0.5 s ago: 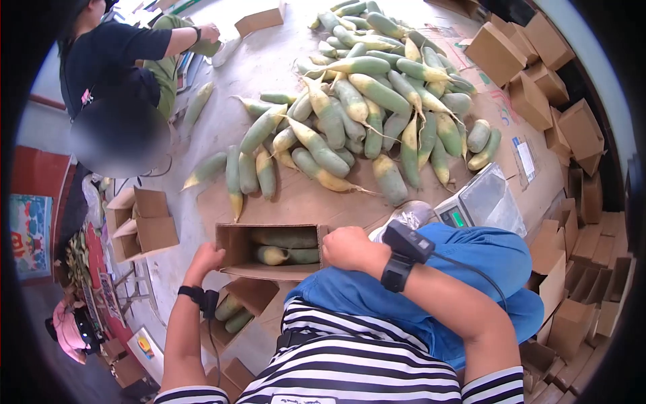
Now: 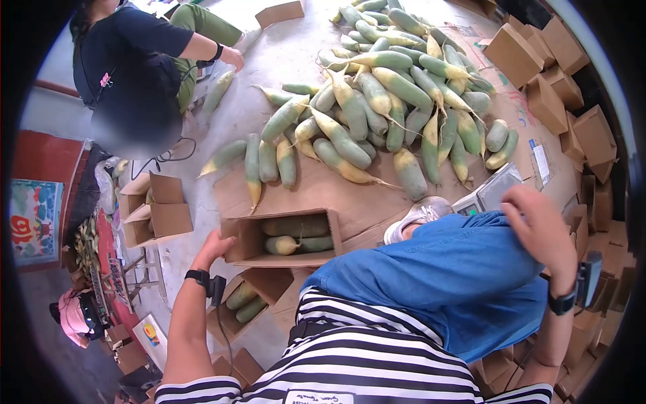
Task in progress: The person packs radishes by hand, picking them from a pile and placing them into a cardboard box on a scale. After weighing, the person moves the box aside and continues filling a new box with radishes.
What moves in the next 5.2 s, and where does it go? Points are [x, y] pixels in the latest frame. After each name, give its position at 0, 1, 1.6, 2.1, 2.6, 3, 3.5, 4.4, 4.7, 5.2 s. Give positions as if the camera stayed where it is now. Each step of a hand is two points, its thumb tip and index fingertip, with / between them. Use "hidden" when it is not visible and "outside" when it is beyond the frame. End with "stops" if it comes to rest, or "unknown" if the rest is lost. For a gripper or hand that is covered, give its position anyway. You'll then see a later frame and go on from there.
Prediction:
open cardboard box of radishes: [281, 238] [210, 274] hidden hidden hidden hidden hidden hidden hidden hidden
open brown cardboard box: hidden hidden [505, 356] [505, 356] [503, 353] [503, 350] [578, 310] [545, 214] stops
left hand: [233, 239]/[231, 240] [217, 305]/[216, 297] unknown
right hand: [507, 207]/[511, 205] [552, 225]/[553, 225] unknown

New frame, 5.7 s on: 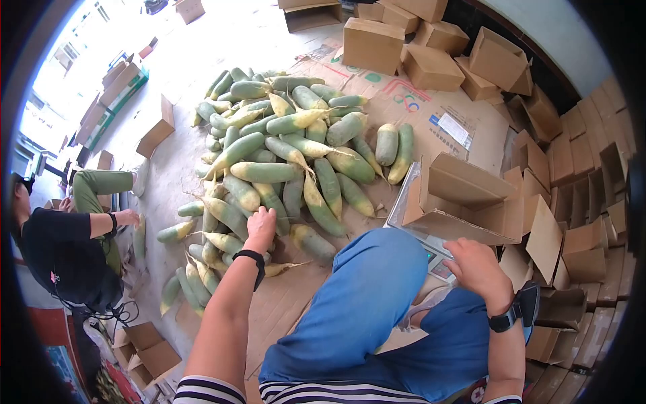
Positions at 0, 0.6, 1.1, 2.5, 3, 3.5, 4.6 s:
short green radish with thin root: [242, 192] [282, 199] [480, 183] hidden [450, 210] hidden hidden
long green radish with pale tip: [226, 215] [226, 215] [226, 215] [226, 215] [233, 214] [361, 154] [457, 211]
left hand: [270, 220]/[269, 215] [255, 177]/[269, 181] [432, 284]/[446, 226] [238, 213]/[227, 214] [243, 218]/[241, 221] [332, 210]/[327, 183] [424, 296]/[429, 250]
right hand: [447, 263]/[452, 251] [437, 240]/[438, 215] [475, 210]/[492, 163] [465, 230]/[462, 207] [468, 232]/[468, 212] [445, 224]/[447, 194] [461, 218]/[461, 205]

